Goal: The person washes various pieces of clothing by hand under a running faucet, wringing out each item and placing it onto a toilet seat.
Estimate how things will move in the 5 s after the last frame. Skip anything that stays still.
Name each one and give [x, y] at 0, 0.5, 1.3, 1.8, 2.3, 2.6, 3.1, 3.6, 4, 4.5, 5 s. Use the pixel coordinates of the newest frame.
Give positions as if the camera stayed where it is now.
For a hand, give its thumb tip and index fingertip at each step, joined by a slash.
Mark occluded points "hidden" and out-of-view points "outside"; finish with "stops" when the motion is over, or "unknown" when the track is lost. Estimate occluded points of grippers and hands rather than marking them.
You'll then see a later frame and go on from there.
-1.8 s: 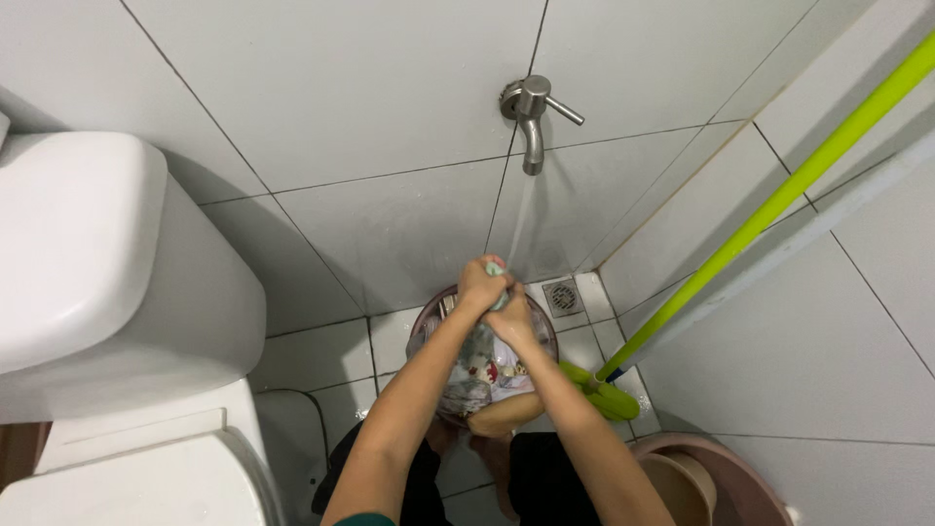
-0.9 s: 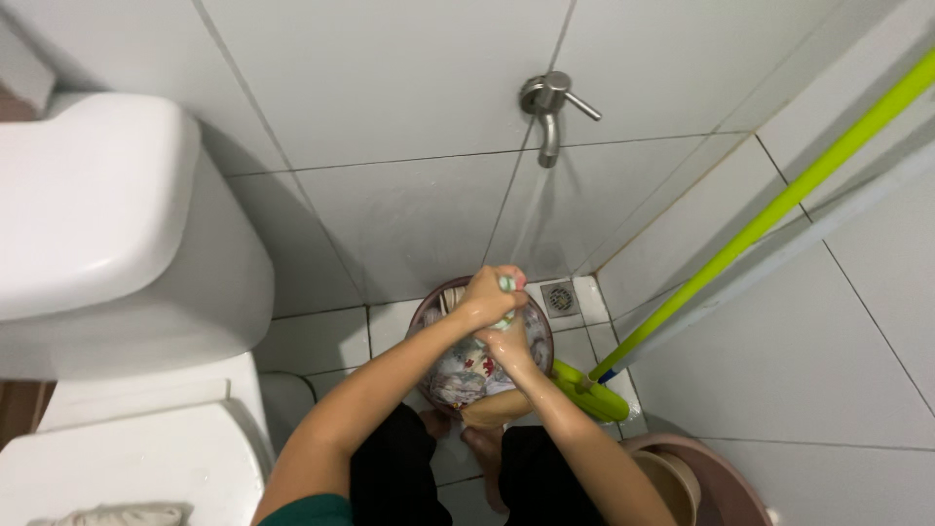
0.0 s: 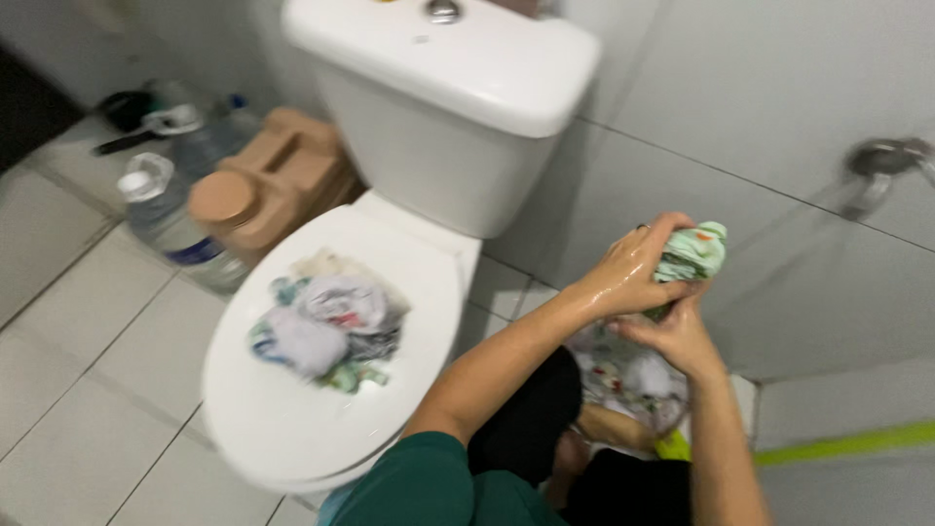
light green patterned cloth: [688, 256] [359, 308] [319, 342] hidden hidden hidden hidden hidden hidden hidden hidden
white garment: hidden hidden [672, 401] [644, 397] [644, 390] [669, 364] [684, 348] [670, 350] [680, 357] [701, 349] [734, 330]
left hand: [697, 290]/[687, 224] [335, 322]/[357, 285] [559, 354]/[594, 313] [637, 408]/[617, 387] [649, 375]/[649, 376] [682, 347]/[677, 346] [650, 356]/[653, 330] [682, 353]/[680, 331] [666, 319]/[666, 310] [674, 327]/[689, 316] [676, 260]/[693, 263]
right hand: [624, 327]/[670, 259] [531, 371]/[533, 313] [678, 400]/[690, 362] [649, 446]/[646, 435] [646, 417]/[668, 393] [694, 378]/[669, 366] [710, 346]/[721, 331] [701, 341]/[721, 333] [711, 361]/[714, 352] [724, 366]/[738, 352] [841, 370]/[839, 371]

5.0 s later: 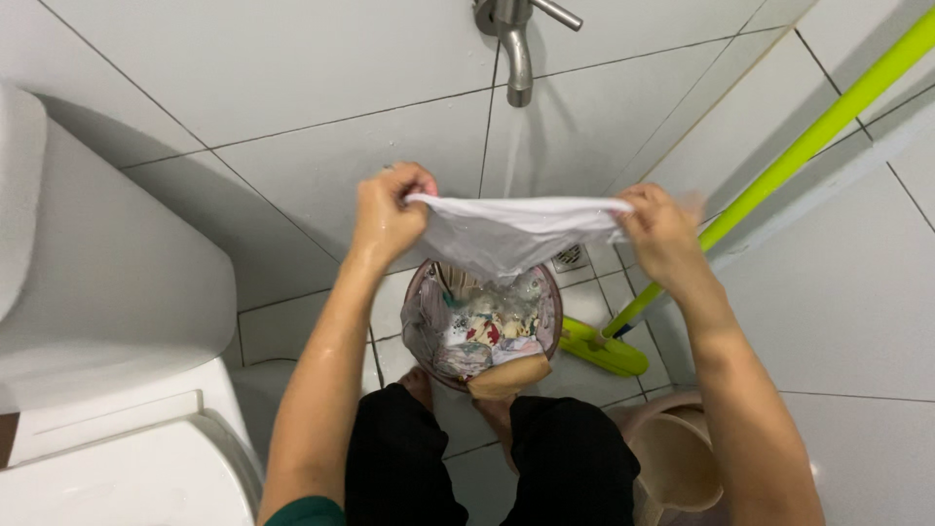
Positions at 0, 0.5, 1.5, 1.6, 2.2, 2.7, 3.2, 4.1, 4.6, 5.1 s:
white garment: [514, 231] [509, 256] [495, 311] [496, 310] [521, 259] [535, 254] [495, 297] [507, 286] [504, 286] [494, 310]
left hand: [414, 198]/[430, 191] [431, 193]/[417, 186] [485, 337]/[483, 324] [487, 337]/[485, 325] [467, 228]/[467, 227] [460, 239]/[444, 240] [474, 318]/[478, 308] [476, 296]/[485, 293] [448, 277]/[448, 271] [466, 329]/[485, 315]
right hand: [621, 204]/[622, 203] [600, 241]/[614, 236] [517, 342]/[516, 331] [512, 334]/[514, 326] [571, 256]/[564, 232] [603, 263]/[601, 234] [514, 326]/[504, 303] [523, 264]/[523, 257] [553, 277]/[570, 256] [508, 314]/[508, 303]

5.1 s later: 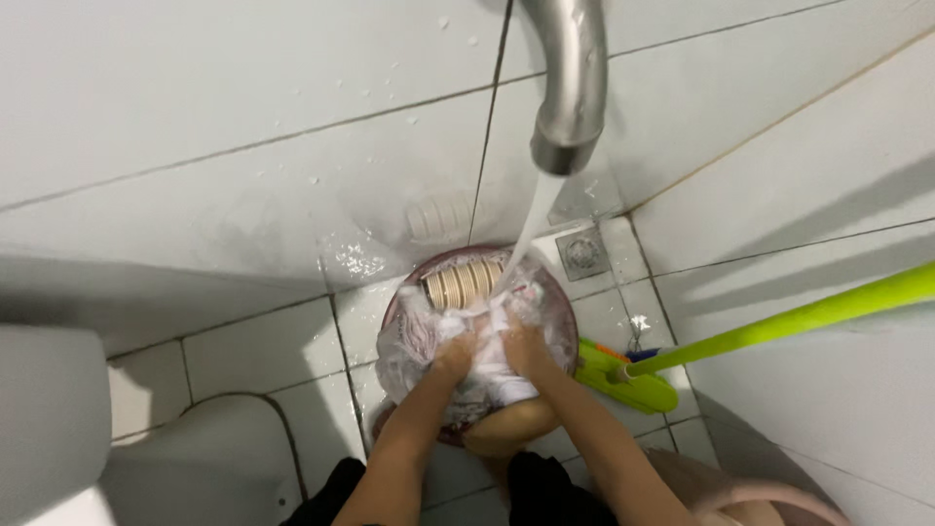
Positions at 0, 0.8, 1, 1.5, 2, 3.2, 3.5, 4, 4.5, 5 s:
white garment: [489, 339] [502, 319] [509, 315] [550, 252] [521, 291] [526, 315] [544, 270] [553, 234] [527, 289] [528, 289]
left hand: [455, 367]/[479, 347] [405, 327]/[400, 278] [418, 270]/[421, 237] [571, 248]/[558, 258] [544, 283]/[522, 195] [528, 324]/[509, 215] [489, 288]/[468, 247] [585, 224]/[571, 248] [510, 335]/[498, 238] [359, 214]/[406, 174]
right hand: [506, 340]/[507, 326] [611, 307]/[609, 253] [620, 282]/[611, 253] [564, 230]/[540, 221] [548, 229]/[531, 213] [513, 247]/[518, 227] [601, 276]/[609, 184] [600, 155]/[567, 183] [552, 211]/[557, 177] [635, 235]/[624, 205]

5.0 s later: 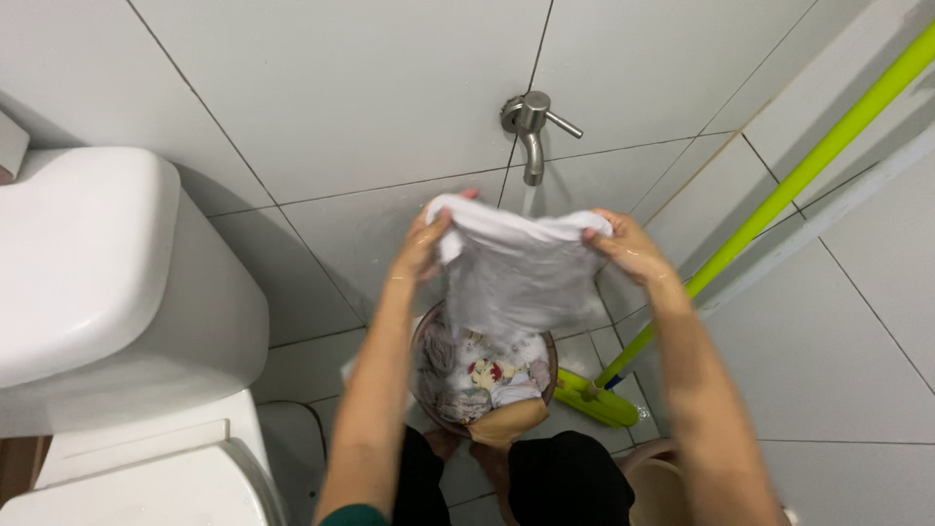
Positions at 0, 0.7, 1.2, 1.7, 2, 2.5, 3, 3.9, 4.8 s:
white garment: [519, 263] [516, 263] [531, 276] [496, 260] [505, 243] [512, 292] [505, 282] [502, 248] [506, 246]
left hand: [445, 214]/[462, 201] [525, 227]/[510, 227] [538, 255]/[533, 250] [488, 218]/[478, 202] [528, 234]/[518, 233] [485, 287]/[476, 249] [530, 272]/[521, 258] [522, 225]/[508, 237] [465, 203]/[474, 199]
right hand: [571, 237]/[566, 228] [540, 230]/[521, 231] [528, 281]/[545, 233] [532, 240]/[518, 243] [529, 237]/[515, 244] [494, 256]/[497, 252] [525, 279]/[522, 261] [530, 230]/[520, 233] [544, 257]/[544, 245]

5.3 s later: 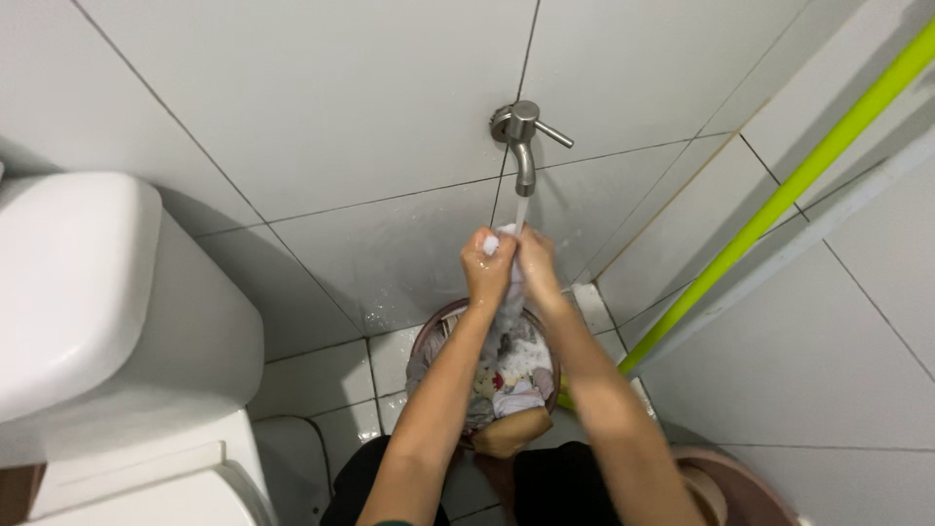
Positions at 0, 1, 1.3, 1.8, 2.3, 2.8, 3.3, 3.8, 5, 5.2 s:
white garment: [508, 266] [501, 259] [509, 262] [508, 297] [508, 296] [512, 270] [510, 254] [503, 294] [521, 283] [529, 273]
left hand: [503, 232]/[496, 246] [501, 234]/[477, 206] [505, 235]/[501, 246] [497, 285]/[496, 273] [455, 266]/[476, 237] [466, 231]/[472, 210] [529, 237]/[517, 244] [516, 246]/[509, 247] [525, 288]/[514, 233] [471, 300]/[505, 243]
right hand: [522, 222]/[510, 228] [557, 236]/[526, 228] [515, 241]/[509, 244] [510, 259]/[514, 252] [564, 281]/[570, 263] [584, 238]/[552, 236] [533, 231]/[518, 239] [514, 285]/[522, 253] [549, 228]/[549, 235] [590, 210]/[593, 209]

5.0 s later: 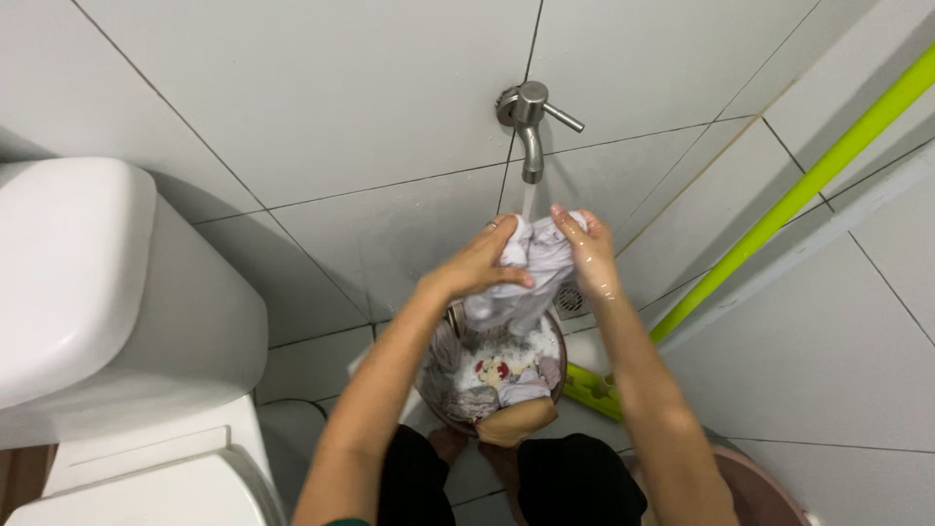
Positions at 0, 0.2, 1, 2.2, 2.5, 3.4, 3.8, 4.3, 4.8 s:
white garment: [529, 270] [538, 261] [511, 261] [480, 222] [506, 216] [510, 225] [493, 242] [521, 242] [509, 261]
left hand: [533, 275]/[522, 219] [478, 288]/[513, 230] [524, 244]/[522, 195] [407, 148]/[422, 138] [496, 188]/[510, 173] [510, 198]/[524, 174] [425, 281]/[432, 236] [532, 264]/[506, 228] [528, 299]/[503, 228]
right hand: [558, 214]/[558, 221] [601, 196]/[603, 194] [522, 219]/[525, 196] [549, 227]/[535, 226] [463, 291]/[480, 229] [478, 304]/[479, 272] [541, 242]/[543, 218] [537, 235]/[541, 198] [513, 260]/[509, 224]

